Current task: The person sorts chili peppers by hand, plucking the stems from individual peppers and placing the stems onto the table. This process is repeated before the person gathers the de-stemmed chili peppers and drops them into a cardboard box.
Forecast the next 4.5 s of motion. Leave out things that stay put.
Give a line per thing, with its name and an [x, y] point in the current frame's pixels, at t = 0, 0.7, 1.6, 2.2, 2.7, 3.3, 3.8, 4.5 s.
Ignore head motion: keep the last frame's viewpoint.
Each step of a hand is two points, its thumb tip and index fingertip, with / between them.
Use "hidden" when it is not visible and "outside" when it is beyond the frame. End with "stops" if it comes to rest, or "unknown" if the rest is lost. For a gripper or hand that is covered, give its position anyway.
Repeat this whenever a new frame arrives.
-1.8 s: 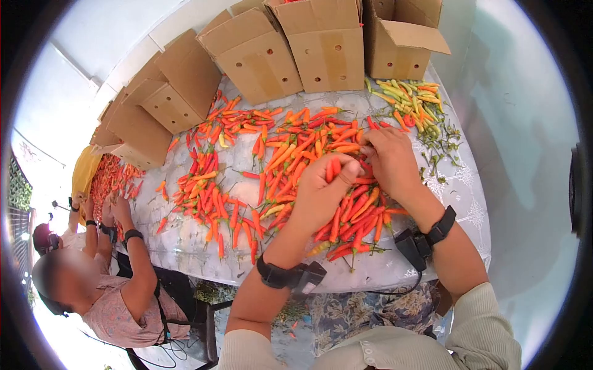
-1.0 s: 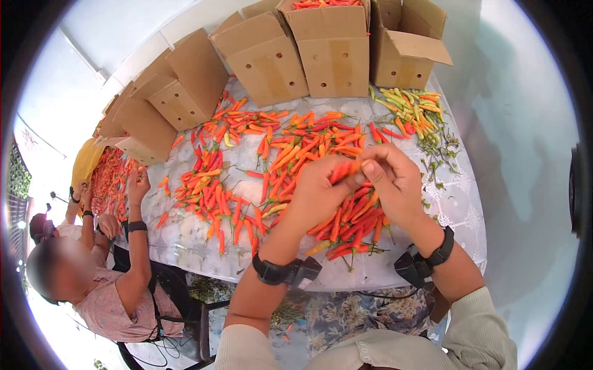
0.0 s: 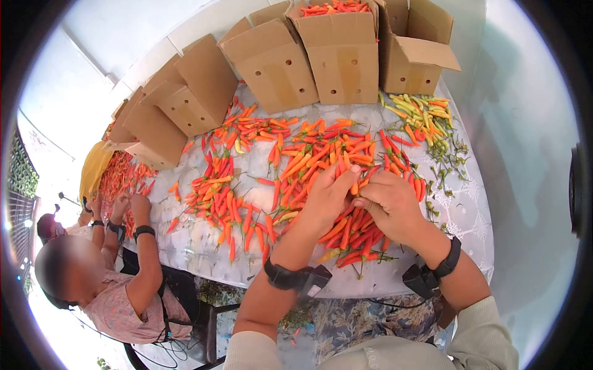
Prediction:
bunch of red and orange chili peppers: [339, 170] [219, 162] [320, 163] [334, 169] [337, 169] [300, 159] [306, 159] [315, 159]
orange chili pepper: hidden hidden [355, 172] [355, 162] [345, 160] [304, 149] hidden hidden
left hand: [353, 167]/[354, 180] [239, 146]/[231, 145] [338, 161]/[335, 173] [366, 173]/[360, 164] [355, 166]/[357, 171] [314, 150]/[321, 150] [302, 172]/[291, 165] [344, 168]/[326, 154]
right hand: [357, 204]/[365, 203] [395, 146]/[401, 122] [370, 179]/[375, 169] [372, 175]/[371, 182] [359, 194]/[365, 194] [399, 159]/[396, 148] [401, 149]/[401, 136] [370, 176]/[374, 179]

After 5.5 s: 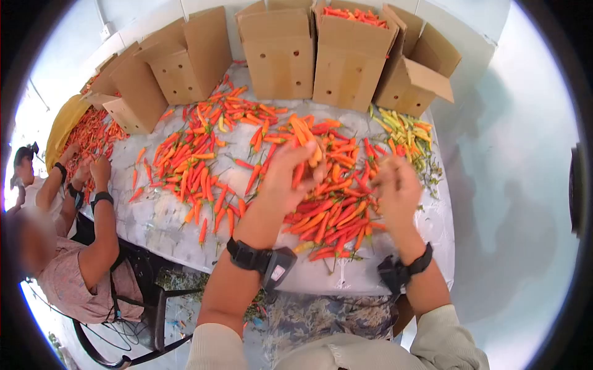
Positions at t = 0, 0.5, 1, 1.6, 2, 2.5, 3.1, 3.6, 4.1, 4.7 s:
bunch of red and orange chili peppers: [302, 143] [282, 139] [324, 155] [328, 157] [333, 158] [329, 160] [284, 148] [284, 144] [326, 156] [330, 161]
orange chili pepper: hidden hidden hidden hidden hidden hidden hidden [341, 178] [336, 166] [340, 163]
left hand: [308, 146]/[320, 146] [300, 132]/[301, 134] [348, 166]/[342, 155] [345, 166]/[341, 161] [346, 167]/[343, 168] [350, 166]/[342, 159] [295, 136]/[293, 136] [300, 137]/[296, 140] [354, 168]/[343, 156] [347, 169]/[342, 163]
right hand: [381, 169]/[380, 164] [349, 179]/[337, 164] [354, 173]/[351, 167] [346, 185]/[351, 184] [351, 192]/[356, 191] [352, 187]/[358, 190] [427, 154]/[441, 151] [343, 183]/[349, 178] [359, 177]/[359, 174] [351, 190]/[354, 185]

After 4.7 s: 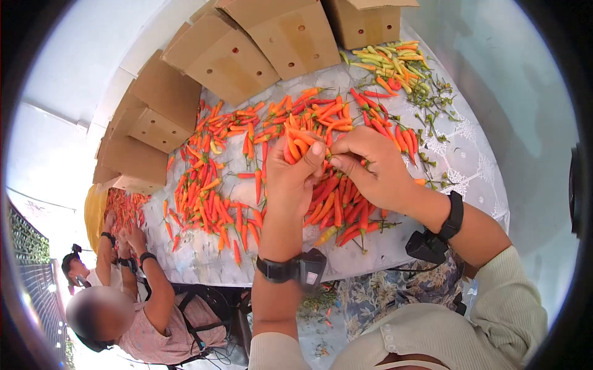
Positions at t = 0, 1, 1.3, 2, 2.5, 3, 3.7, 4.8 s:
bunch of red and orange chili peppers: [296, 144] [267, 153] [267, 153] [300, 143] [294, 143] [295, 142] [255, 150] [296, 143]
orange chili pepper: hidden hidden [339, 160] [318, 137] [312, 138] [311, 140] hidden hidden
left hand: [318, 144]/[314, 138] [267, 137]/[274, 133] [266, 134]/[274, 134] [326, 143]/[315, 133] [314, 134]/[310, 135] [308, 133]/[310, 138] [256, 136]/[259, 133] [325, 142]/[314, 134]
right hand: [338, 163]/[338, 156] [385, 102]/[384, 86] [360, 147]/[355, 140] [343, 132]/[340, 137] [329, 160]/[338, 163] [336, 164]/[340, 157] [411, 79]/[415, 66] [334, 149]/[333, 149]

